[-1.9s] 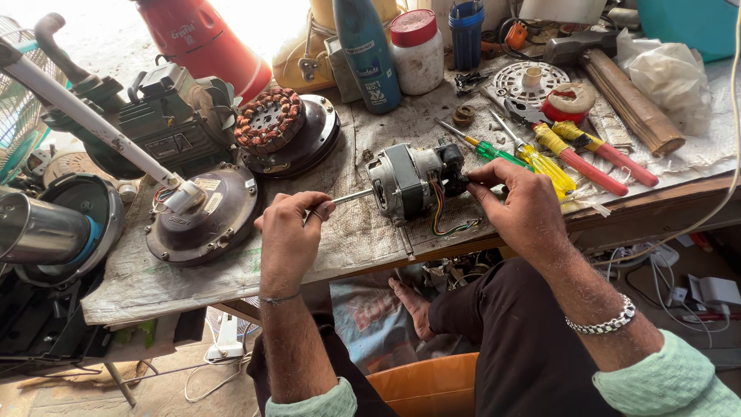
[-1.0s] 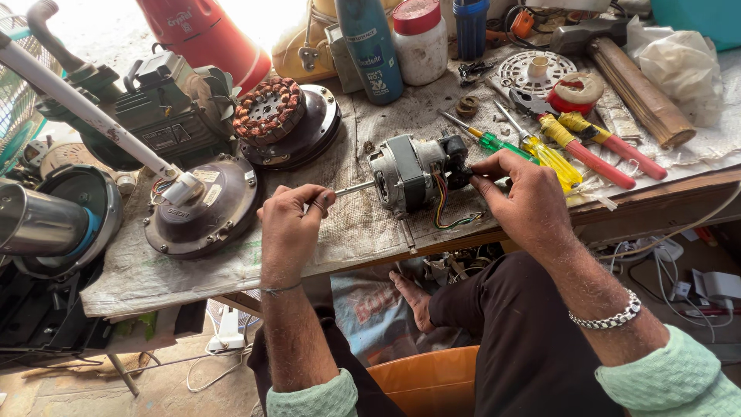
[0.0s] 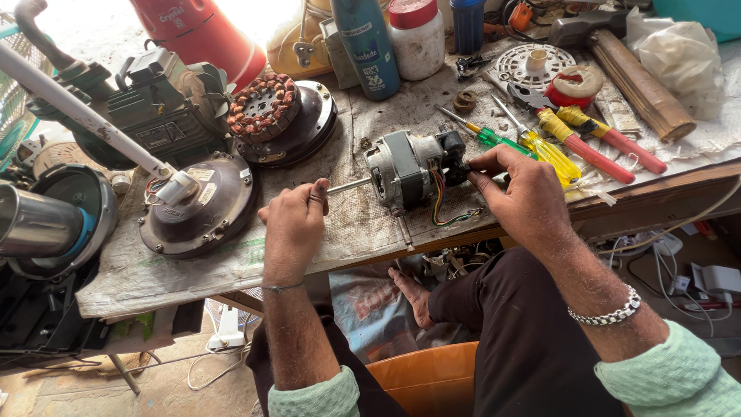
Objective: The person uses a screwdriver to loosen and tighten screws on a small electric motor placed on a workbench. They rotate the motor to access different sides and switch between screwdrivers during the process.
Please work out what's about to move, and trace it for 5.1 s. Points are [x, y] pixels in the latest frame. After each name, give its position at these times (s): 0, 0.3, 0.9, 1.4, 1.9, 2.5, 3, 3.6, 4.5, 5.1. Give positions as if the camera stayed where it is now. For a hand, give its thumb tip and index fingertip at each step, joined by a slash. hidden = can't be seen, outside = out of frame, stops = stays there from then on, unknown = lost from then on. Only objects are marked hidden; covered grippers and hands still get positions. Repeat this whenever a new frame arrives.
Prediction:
left hand: [326, 181]/[327, 209] [325, 197]/[325, 195] [328, 197]/[324, 195] [335, 199]/[326, 189] [352, 233]/[347, 226] [404, 227]/[387, 158] [417, 219]/[397, 153] [435, 222]/[390, 155] [405, 201]/[344, 151] [405, 200]/[346, 152]
right hand: [472, 177]/[473, 164] [472, 177]/[473, 165] [471, 177]/[473, 162] [469, 178]/[473, 158] [472, 173]/[480, 154] [439, 244]/[451, 229] [470, 210]/[485, 218] [481, 202]/[486, 188] [491, 184]/[500, 175] [490, 174]/[503, 171]

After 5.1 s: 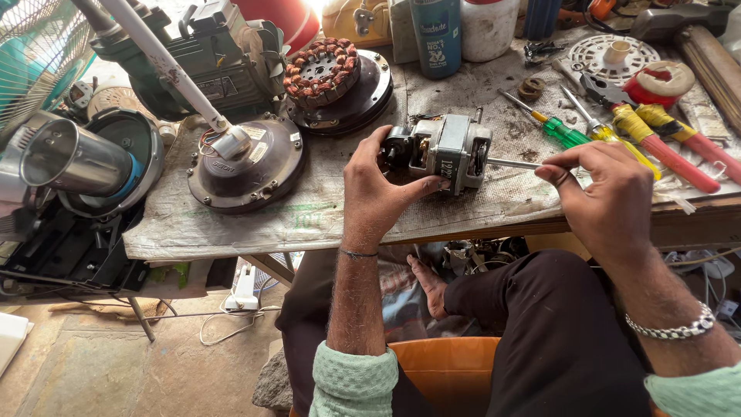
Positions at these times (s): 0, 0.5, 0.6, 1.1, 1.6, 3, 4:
left hand: [447, 185]/[392, 129] [448, 187]/[398, 136] [447, 188]/[396, 135] [447, 190]/[392, 138] [450, 195]/[393, 137] [443, 185]/[396, 142] [418, 151]/[388, 153]

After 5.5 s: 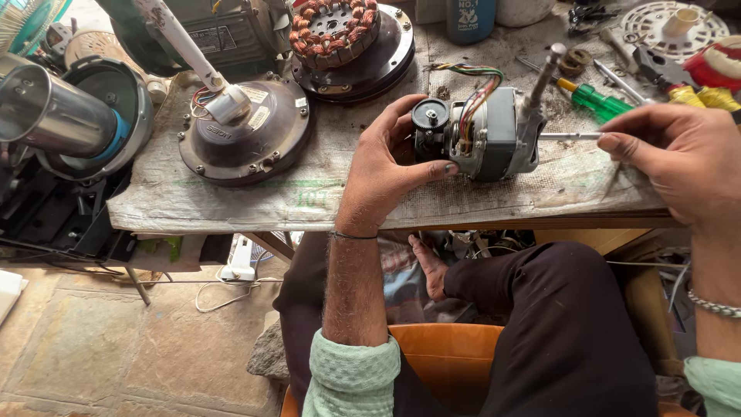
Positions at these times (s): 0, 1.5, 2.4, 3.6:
small grey electric motor with shaft: [489, 133] [479, 136] [478, 136] [468, 134]
left hand: [457, 172]/[432, 99] [447, 172]/[424, 100] [410, 129]/[414, 103] [415, 126]/[411, 98]
right hand: [612, 131]/[607, 135] [597, 142]/[599, 150] [592, 138]/[589, 142] [558, 149]/[562, 134]

